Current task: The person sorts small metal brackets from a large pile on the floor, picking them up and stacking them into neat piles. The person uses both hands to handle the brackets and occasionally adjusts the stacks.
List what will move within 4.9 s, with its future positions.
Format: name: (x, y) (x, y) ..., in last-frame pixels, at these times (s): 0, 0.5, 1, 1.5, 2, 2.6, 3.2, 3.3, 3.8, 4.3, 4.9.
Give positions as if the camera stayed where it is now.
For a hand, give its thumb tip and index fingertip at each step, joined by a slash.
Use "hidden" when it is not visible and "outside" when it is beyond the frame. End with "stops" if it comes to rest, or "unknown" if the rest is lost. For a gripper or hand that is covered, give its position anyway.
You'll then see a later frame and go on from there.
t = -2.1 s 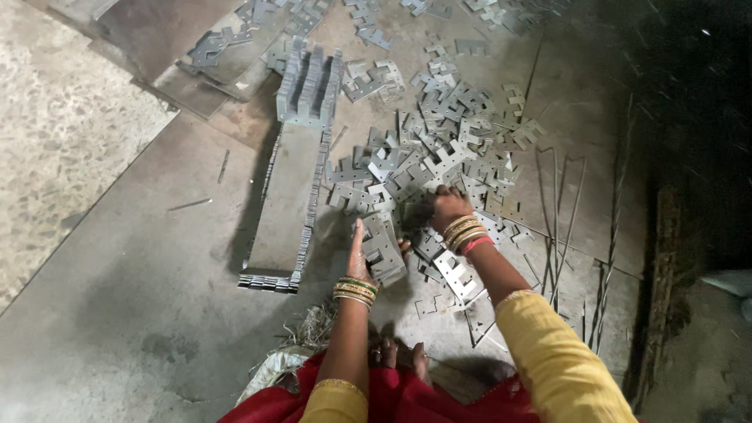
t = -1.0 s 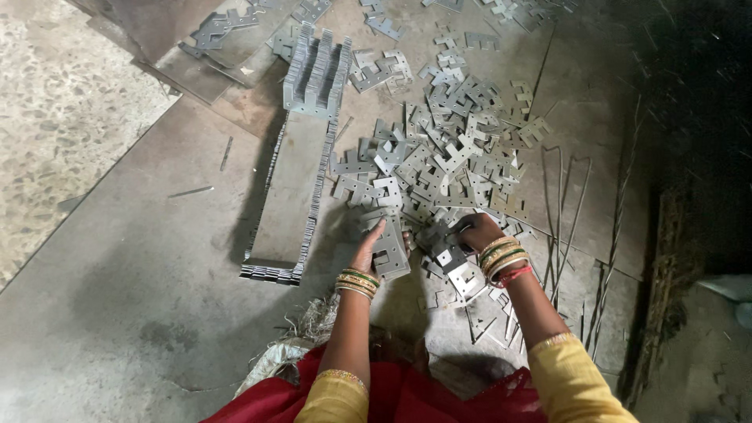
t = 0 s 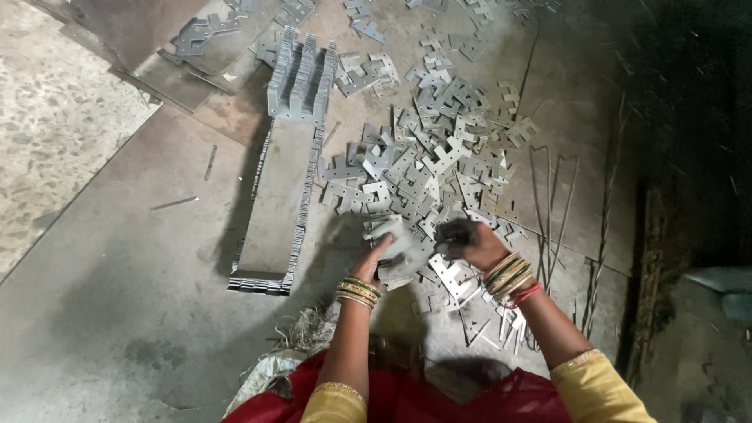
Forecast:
thick stack of E-shaped metal brackets: (394, 250) (390, 256) (394, 256) (384, 258) (385, 254) (387, 259) (387, 262) (382, 261) (379, 258) (392, 259) (389, 262)
right hand: (443, 247)/(440, 233) (461, 266)/(458, 258) (429, 245)/(427, 223) (454, 238)/(455, 230) (519, 278)/(511, 273) (481, 263)/(482, 259) (432, 231)/(433, 215) (442, 244)/(441, 230) (435, 233)/(453, 219) (455, 240)/(454, 233) (461, 265)/(462, 253)

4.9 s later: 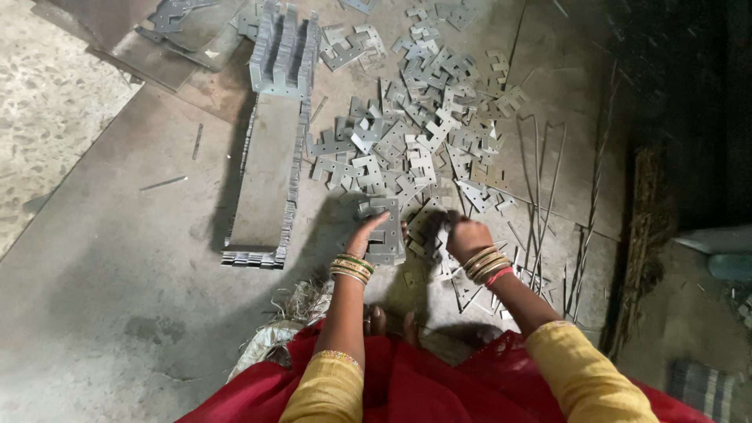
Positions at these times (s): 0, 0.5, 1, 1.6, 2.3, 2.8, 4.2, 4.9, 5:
left hand: (385, 215)/(395, 215) (380, 208)/(392, 208) (372, 207)/(397, 215) (373, 210)/(384, 211) (386, 213)/(383, 211) (386, 216)/(393, 216) (368, 211)/(377, 208) (367, 217)/(376, 216) (364, 214)/(372, 210)
right hand: (456, 232)/(456, 221) (464, 261)/(445, 239) (436, 222)/(422, 201) (437, 208)/(439, 193) (452, 228)/(452, 212) (450, 259)/(449, 224) (427, 241)/(430, 210) (423, 175)/(442, 165) (424, 175)/(441, 162)

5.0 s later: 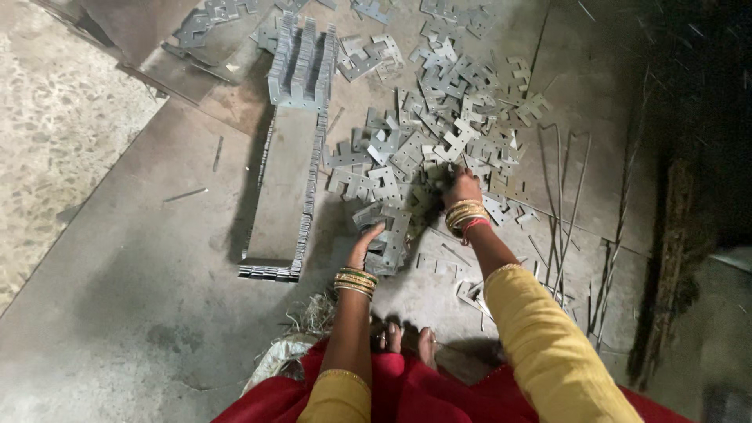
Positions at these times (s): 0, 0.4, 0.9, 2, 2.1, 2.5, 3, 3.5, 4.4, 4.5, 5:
thick stack of E-shaped metal brackets: (385, 237) (378, 232) (376, 230) (278, 194) (287, 195) (283, 218) (269, 220) (266, 220) (265, 225) (274, 223) (305, 106)
left hand: (380, 226)/(387, 222) (375, 221)/(378, 215) (372, 221)/(375, 217) (285, 203)/(271, 160) (292, 213)/(271, 151) (289, 244)/(284, 191) (221, 181)/(244, 174) (216, 173)/(257, 165) (223, 179)/(255, 177) (224, 181)/(224, 174) (292, 221)/(251, 190)
right hand: (441, 185)/(458, 172) (449, 214)/(452, 199) (439, 221)/(434, 201) (303, 212)/(325, 186) (292, 222)/(329, 184) (294, 240)/(307, 174) (273, 256)/(277, 182) (273, 251)/(300, 178) (280, 254)/(269, 195) (280, 252)/(270, 195) (288, 142)/(307, 65)

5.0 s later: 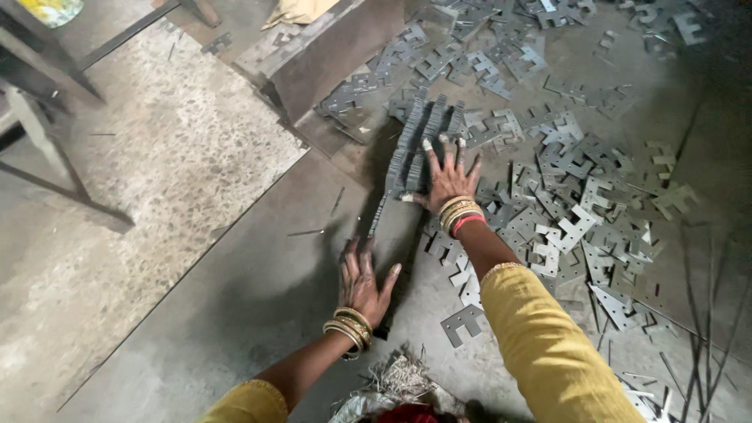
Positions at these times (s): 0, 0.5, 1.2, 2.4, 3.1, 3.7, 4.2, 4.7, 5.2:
thick stack of E-shaped metal brackets: (423, 170) (403, 167) stops
left hand: (397, 267)/(369, 235) (400, 271)/(373, 236) (402, 268)/(379, 235) (405, 272)/(381, 238) (406, 272)/(387, 241) (453, 267)/(466, 247) (450, 289)/(472, 287) (459, 294)/(445, 269) (463, 265)/(451, 260)
right hand: (404, 199)/(430, 138) (440, 219)/(456, 186) (604, 267)/(623, 256) (624, 304)/(628, 304) (559, 333)/(570, 328) (529, 242)/(530, 233) (550, 320)/(545, 306) (531, 320)/(566, 299) (538, 288)/(554, 272)

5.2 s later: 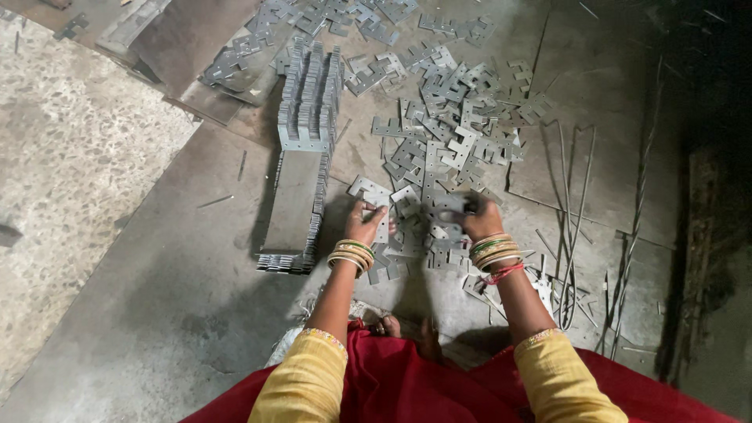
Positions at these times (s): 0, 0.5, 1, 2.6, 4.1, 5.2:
small stack of E-shaped metal brackets: (377, 223) (377, 214) (362, 208) hidden (398, 215) (397, 226)
right hand: (449, 214)/(461, 198) (438, 193)/(454, 184) (408, 203)/(424, 191) (423, 157)/(429, 144) (468, 215)/(467, 205) (458, 211)/(457, 194)

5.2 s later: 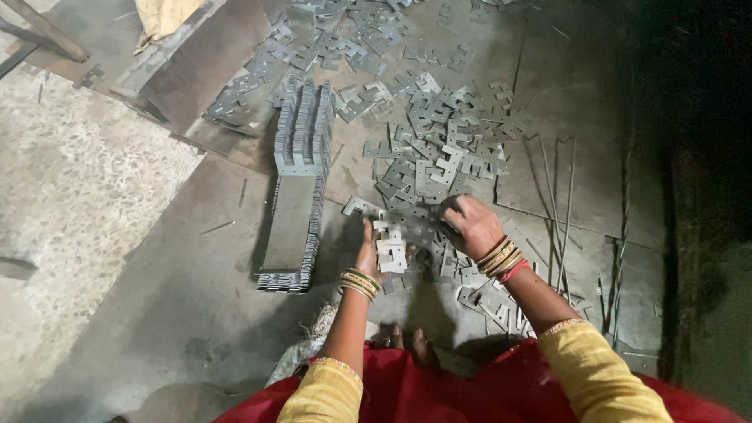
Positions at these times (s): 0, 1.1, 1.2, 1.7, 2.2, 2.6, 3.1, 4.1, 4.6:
small stack of E-shaped metal brackets: (390, 247) (399, 251) (399, 253) (401, 251) (400, 251) (398, 250) (408, 262) (401, 263) (395, 259)
left hand: (362, 221)/(399, 226) (376, 219)/(408, 231) (376, 220)/(406, 231) (371, 224)/(394, 230) (384, 225)/(409, 231) (385, 229)/(406, 237) (392, 232)/(418, 248) (386, 232)/(404, 241) (373, 230)/(408, 245)
right hand: (446, 229)/(444, 213) (470, 248)/(482, 235) (468, 245)/(474, 235) (458, 237)/(451, 216) (503, 249)/(495, 224) (506, 254)/(506, 233) (449, 245)/(450, 225) (447, 258)/(449, 245) (478, 280)/(483, 272)

